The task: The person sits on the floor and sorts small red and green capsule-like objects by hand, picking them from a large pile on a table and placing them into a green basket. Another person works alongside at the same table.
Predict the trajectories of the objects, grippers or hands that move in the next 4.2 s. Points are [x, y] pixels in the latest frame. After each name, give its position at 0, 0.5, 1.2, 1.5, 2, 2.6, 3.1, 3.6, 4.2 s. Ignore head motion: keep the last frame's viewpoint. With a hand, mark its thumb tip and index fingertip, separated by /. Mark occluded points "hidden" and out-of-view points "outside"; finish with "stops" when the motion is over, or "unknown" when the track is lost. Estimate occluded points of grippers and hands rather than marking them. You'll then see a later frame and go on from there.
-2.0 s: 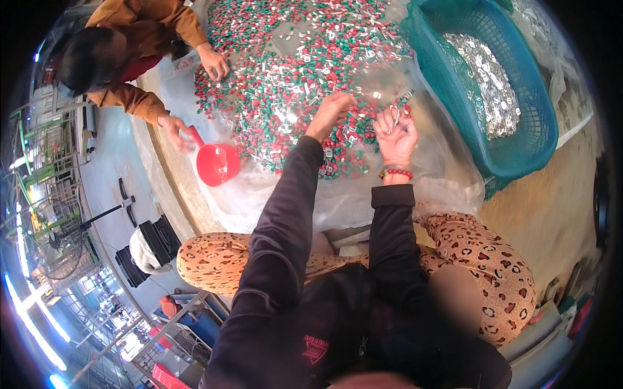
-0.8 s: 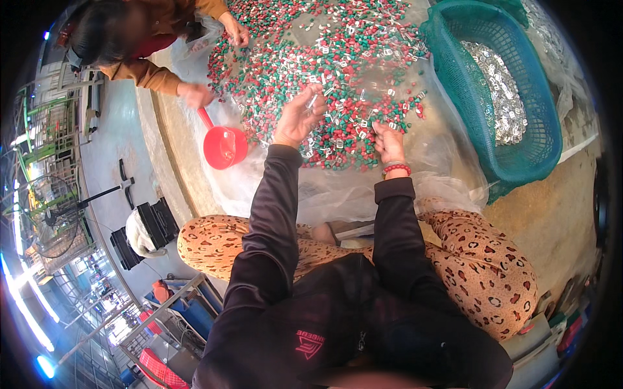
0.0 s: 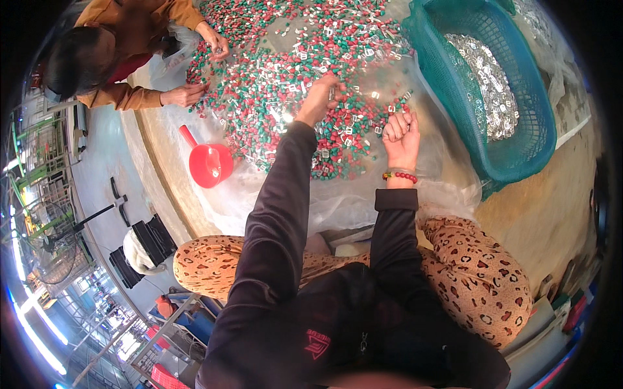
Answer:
handful of small silver metal buckles: [401, 124] [388, 129] [390, 127] [392, 127] [394, 126] hidden hidden [368, 125] [402, 121]
left hand: [338, 79]/[340, 84] [344, 110]/[340, 109] [263, 145]/[243, 138] [320, 156]/[287, 144] [303, 90]/[302, 81] [321, 145]/[320, 135] [308, 151]/[309, 141] [358, 117]/[352, 107] [330, 139]/[326, 137]
right hand: [415, 111]/[411, 123] [395, 113]/[390, 105] [366, 101]/[365, 120] [399, 101]/[399, 120] [409, 95]/[399, 115] [399, 99]/[389, 98] [415, 105]/[403, 116] [380, 98]/[358, 96] [411, 102]/[401, 95]

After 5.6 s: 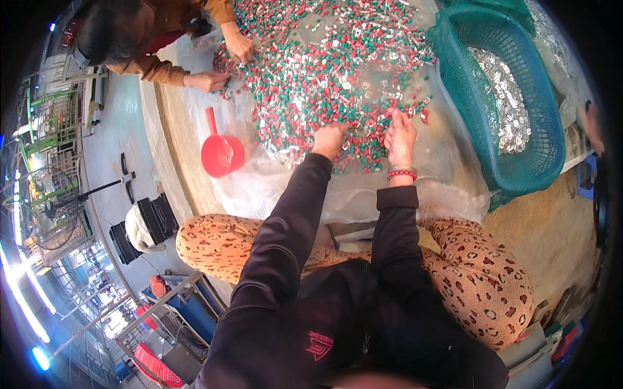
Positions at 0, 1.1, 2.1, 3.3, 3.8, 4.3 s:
left hand: [347, 134]/[349, 128] [360, 137]/[353, 134] [358, 137]/[357, 132] [367, 152]/[364, 155] [307, 135]/[306, 132] [324, 153]/[324, 144]
right hand: [395, 113]/[389, 113] [392, 119]/[390, 119] [379, 141]/[381, 137] [373, 127]/[375, 128] [361, 144]/[363, 134] [371, 139]/[371, 135]

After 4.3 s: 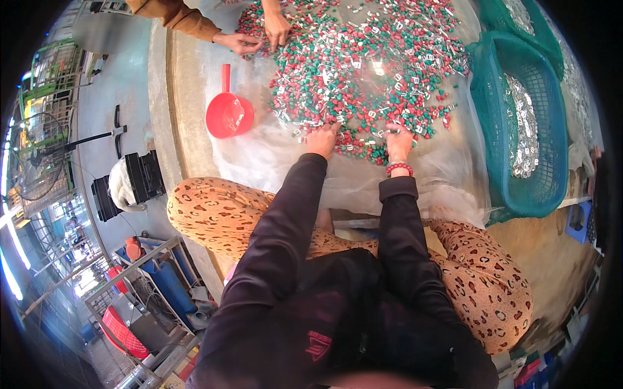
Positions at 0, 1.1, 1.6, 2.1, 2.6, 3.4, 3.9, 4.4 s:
handful of small silver metal buckles: hidden hidden [449, 123] [464, 122] [456, 122] [453, 131] [447, 132] hidden
few small silver metal buckles: hidden [338, 116] [350, 111] [361, 106] [372, 102] hidden hidden hidden
left hand: [336, 134]/[338, 125] [338, 107]/[348, 108] [351, 121]/[346, 122] [353, 124]/[351, 124] [379, 90]/[384, 97] [415, 75]/[415, 78] [397, 95]/[388, 93] [424, 118]/[432, 106]
right hand: [387, 131]/[387, 126] [398, 106]/[393, 105] [464, 104]/[454, 113] [481, 103]/[468, 106] [472, 104]/[466, 93] [477, 128]/[468, 137] [464, 120]/[466, 114] [429, 107]/[414, 95]

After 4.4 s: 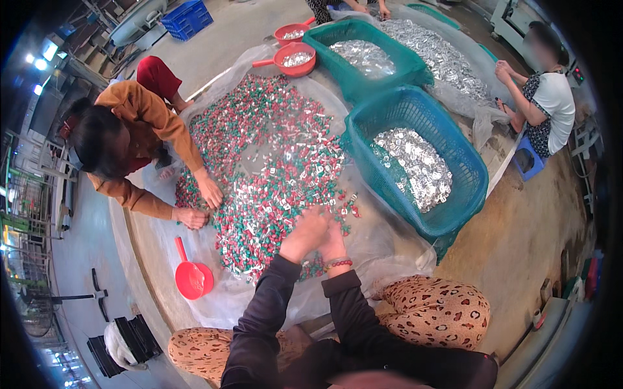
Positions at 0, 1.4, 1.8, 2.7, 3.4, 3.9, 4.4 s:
left hand: [327, 227]/[329, 214] [312, 255]/[302, 240] [291, 241]/[292, 232] [297, 244]/[293, 243] [274, 254]/[275, 253] [293, 252]/[288, 251] [287, 260]/[280, 259]
right hand: [332, 212]/[317, 210] [313, 257]/[315, 237] [325, 232]/[323, 225] [305, 230]/[307, 228] [312, 228]/[311, 224] [299, 253]/[299, 246] [310, 224]/[313, 227]

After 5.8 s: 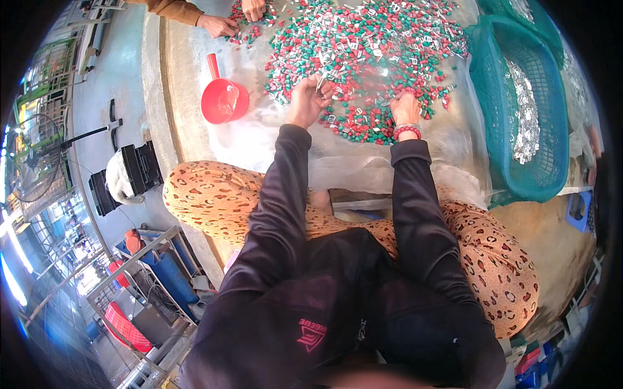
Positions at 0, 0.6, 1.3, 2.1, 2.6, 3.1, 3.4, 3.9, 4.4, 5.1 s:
handful of small silver metal buckles: hidden hidden hidden hidden hidden hidden [425, 78] [424, 82] [429, 91] [454, 100]
few small silver metal buckles: [319, 85] [330, 105] [327, 96] [321, 83] [317, 83] [313, 83] [324, 80] [345, 75] hidden hidden
left hand: [319, 79]/[320, 85] [345, 108]/[337, 109] [371, 101]/[369, 93] [325, 76]/[331, 81] [339, 96]/[335, 94] [311, 64]/[315, 77] [349, 93]/[338, 94] [351, 62]/[358, 71] [414, 68]/[412, 55] [353, 114]/[361, 105]
right hand: [392, 99]/[397, 98] [404, 86]/[402, 91] [411, 95]/[413, 91] [377, 103]/[381, 101] [392, 82]/[395, 83] [429, 67]/[422, 79] [428, 66]/[417, 69] [431, 68]/[414, 64] [437, 76]/[434, 82] [464, 79]/[466, 82]

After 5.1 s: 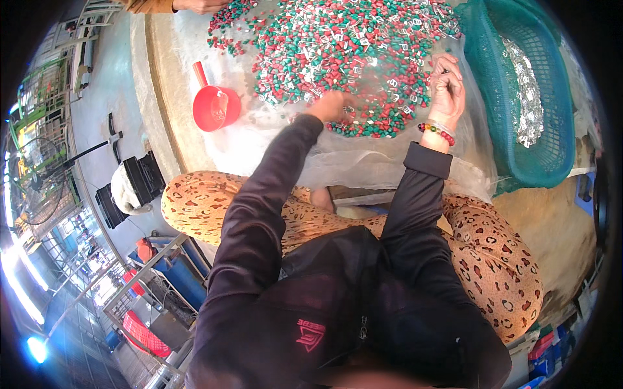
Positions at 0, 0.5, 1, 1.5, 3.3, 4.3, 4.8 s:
handful of small silver metal buckles: [449, 86] [463, 92] hidden hidden hidden [391, 67] [383, 68]
left hand: [346, 108]/[354, 98] [380, 119]/[389, 111] [354, 99]/[358, 90] [402, 116]/[402, 108] [288, 64]/[285, 58] [287, 105]/[276, 99] [291, 100]/[285, 102]
right hand: [458, 62]/[459, 65] [496, 74]/[484, 89] [481, 65]/[479, 64] [487, 69]/[484, 81] [364, 58]/[361, 66] [398, 47]/[385, 50] [390, 45]/[376, 50]

